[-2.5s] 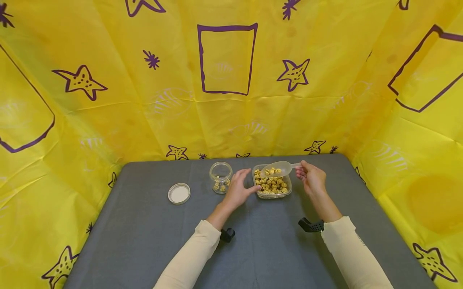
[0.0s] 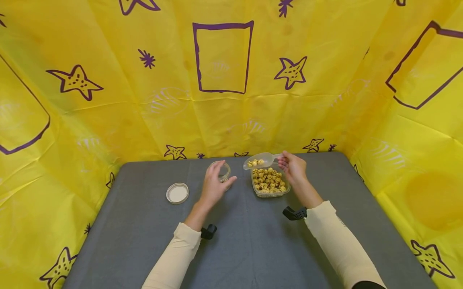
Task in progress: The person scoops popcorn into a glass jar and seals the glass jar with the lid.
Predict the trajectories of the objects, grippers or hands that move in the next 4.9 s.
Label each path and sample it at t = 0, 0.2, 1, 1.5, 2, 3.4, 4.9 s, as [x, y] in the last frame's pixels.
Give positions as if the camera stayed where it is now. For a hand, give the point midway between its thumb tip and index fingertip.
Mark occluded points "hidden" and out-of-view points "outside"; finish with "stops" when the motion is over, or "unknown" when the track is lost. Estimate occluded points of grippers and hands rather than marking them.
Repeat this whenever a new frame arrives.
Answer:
translucent plastic scoop: [263, 161] [261, 160] [253, 160] [248, 159] [243, 159] [232, 158] [235, 159]
left hand: [228, 170] [225, 169] [215, 169] [212, 172] stops
right hand: [280, 152] [279, 152] [270, 150] [264, 149] [258, 149] [239, 142] [248, 147]

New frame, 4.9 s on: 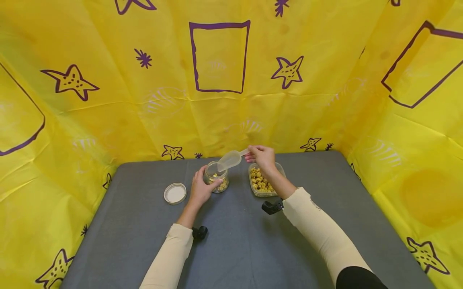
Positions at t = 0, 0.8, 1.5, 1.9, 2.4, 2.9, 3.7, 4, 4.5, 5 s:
translucent plastic scoop: [232, 159] [240, 158] [243, 158] [247, 158] [252, 159] [258, 161] [268, 163] [271, 164] [274, 166] [277, 169]
left hand: [211, 174] [210, 173] [210, 171] [210, 168] [215, 164] [220, 164] [231, 169] [237, 173] [243, 178] [246, 181]
right hand: [245, 147] [254, 144] [258, 144] [263, 144] [269, 146] [276, 148] [287, 150] [290, 152] [291, 154] [293, 155]

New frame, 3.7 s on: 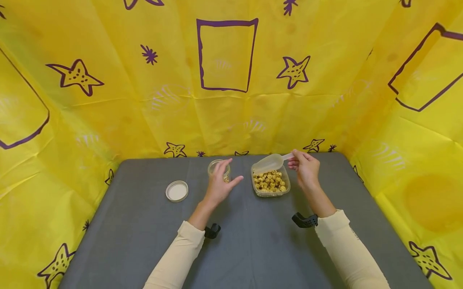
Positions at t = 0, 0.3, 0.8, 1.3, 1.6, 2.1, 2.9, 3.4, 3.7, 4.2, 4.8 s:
translucent plastic scoop: [271, 163] [275, 164] [278, 167] [280, 169] [283, 170] [286, 170] [285, 175] [284, 178] [280, 181] stops
left hand: [235, 169] [240, 172] [246, 177] [249, 180] [250, 182] [252, 182] stops
right hand: [291, 150] [294, 152] [295, 154] [297, 156] [299, 157] [299, 155] [287, 162] [295, 164] [292, 171] [290, 176] [294, 176]

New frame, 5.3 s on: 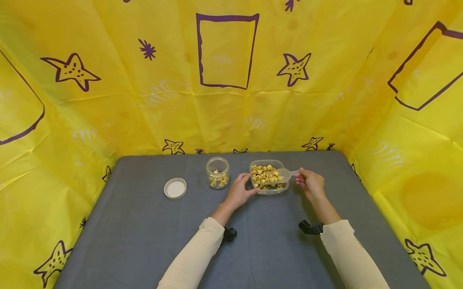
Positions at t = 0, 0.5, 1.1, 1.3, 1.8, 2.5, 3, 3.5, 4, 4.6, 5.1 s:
translucent plastic scoop: [282, 175] [283, 174] [284, 174] [283, 173] [283, 173] [283, 171] [283, 171] [282, 170] [281, 169] [279, 166] [275, 164]
right hand: [298, 170] [299, 169] [299, 168] [299, 167] [300, 167] [301, 165] [300, 164] [299, 163] [299, 162] [296, 159] [291, 156]

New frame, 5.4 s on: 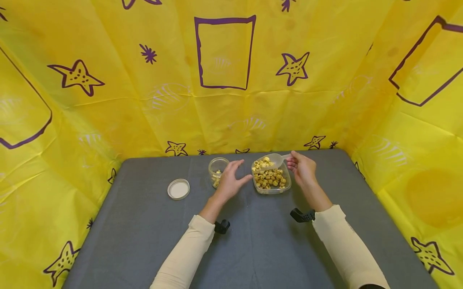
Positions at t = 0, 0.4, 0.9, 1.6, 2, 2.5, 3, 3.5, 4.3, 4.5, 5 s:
translucent plastic scoop: [273, 161] [270, 159] [266, 157] [262, 156] [256, 155] [250, 156] [244, 156] [241, 156] [235, 155] [231, 157] [224, 162]
left hand: [246, 168] [243, 166] [238, 164] [229, 162] [224, 161] [218, 163] [215, 166] stops
right hand: [290, 153] [287, 150] [284, 149] [279, 147] [274, 146] [267, 147] [261, 146] [257, 146] [244, 138] [236, 140] [227, 147]

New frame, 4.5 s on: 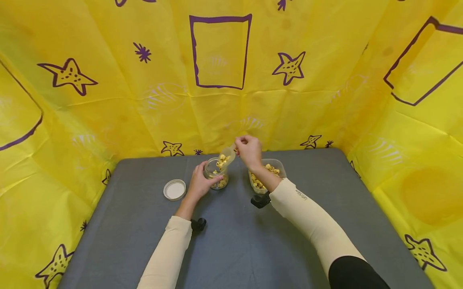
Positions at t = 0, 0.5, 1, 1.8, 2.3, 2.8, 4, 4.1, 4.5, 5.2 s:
translucent plastic scoop: [228, 157] [221, 162] [223, 160] [226, 158] [228, 157] [229, 157] [242, 152] [243, 152] [247, 152] [256, 152]
left hand: [212, 170] [212, 169] [212, 169] [211, 170] [211, 170] [211, 169] [213, 161] [214, 161] [216, 161] [223, 161]
right hand: [233, 140] [224, 147] [231, 144] [238, 145] [241, 144] [243, 143] [258, 138] [259, 138] [264, 138] [274, 137]

